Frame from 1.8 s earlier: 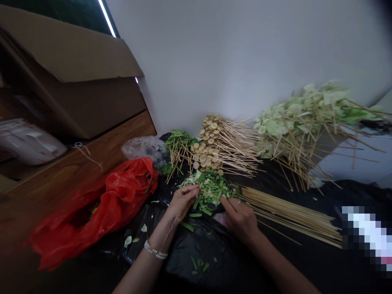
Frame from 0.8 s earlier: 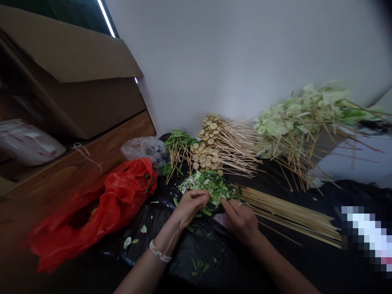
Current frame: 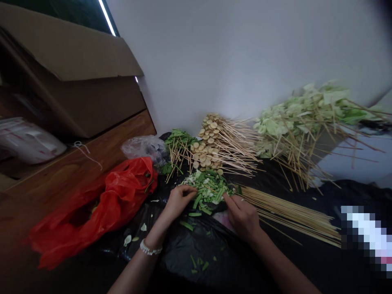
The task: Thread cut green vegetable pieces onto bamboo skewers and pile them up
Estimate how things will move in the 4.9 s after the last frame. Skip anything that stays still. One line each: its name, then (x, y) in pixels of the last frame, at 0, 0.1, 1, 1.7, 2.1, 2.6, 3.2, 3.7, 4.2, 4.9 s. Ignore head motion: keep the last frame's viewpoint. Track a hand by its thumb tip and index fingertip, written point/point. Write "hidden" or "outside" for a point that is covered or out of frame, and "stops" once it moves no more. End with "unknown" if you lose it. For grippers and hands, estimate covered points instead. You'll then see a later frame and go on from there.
cut green vegetable piece: (197, 201) (197, 200) (200, 196) (201, 196) (203, 196) (212, 198) hidden hidden hidden hidden
cut green vegetable piece: hidden hidden hidden hidden hidden hidden hidden (196, 199) (196, 190) (199, 192)
left hand: (197, 192)/(198, 191) (198, 196)/(199, 194) (200, 190)/(201, 187) (203, 190)/(202, 188) (206, 192)/(205, 190) (212, 197)/(211, 196) (196, 197)/(195, 198) (198, 200)/(199, 198) (197, 188)/(197, 184) (200, 189)/(200, 186)

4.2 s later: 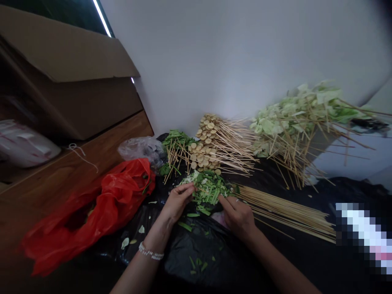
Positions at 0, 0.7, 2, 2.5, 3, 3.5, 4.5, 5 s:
cut green vegetable piece: (194, 190) (197, 192) (200, 196) (201, 198) hidden hidden hidden hidden
left hand: (195, 188)/(194, 184) (198, 189)/(197, 186) (201, 193)/(201, 190) (203, 196)/(202, 193) (193, 188)/(194, 188) (194, 199)/(197, 199) (203, 214)/(206, 210) (197, 200)/(202, 200)

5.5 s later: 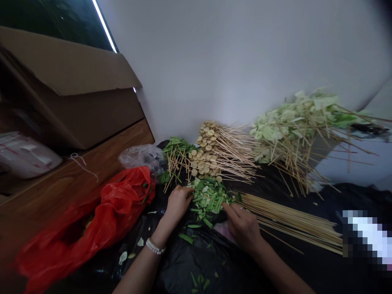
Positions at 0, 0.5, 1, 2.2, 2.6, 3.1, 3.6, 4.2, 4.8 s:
bamboo skewer with green pieces: (218, 203) (218, 204) (217, 204) (216, 207) (215, 208) (214, 209) (215, 207) (213, 210) (213, 211)
cut green vegetable piece: (192, 191) (197, 195) (201, 196) (201, 204) (201, 205) (202, 207) hidden hidden hidden
cut green vegetable piece: (186, 238) (186, 238) (186, 238) (186, 238) (186, 238) (186, 238) (186, 238) (188, 238) (194, 206)
left hand: (192, 196)/(196, 192) (198, 198)/(198, 194) (203, 199)/(203, 194) (202, 203)/(201, 200) (202, 204)/(201, 202) (204, 206)/(202, 203) (200, 205)/(201, 201) (186, 239)/(188, 239) (194, 205)/(193, 200)
right hand: (232, 213)/(222, 205) (231, 213)/(221, 205) (232, 214)/(221, 205) (229, 217)/(220, 208) (228, 218)/(218, 209) stops

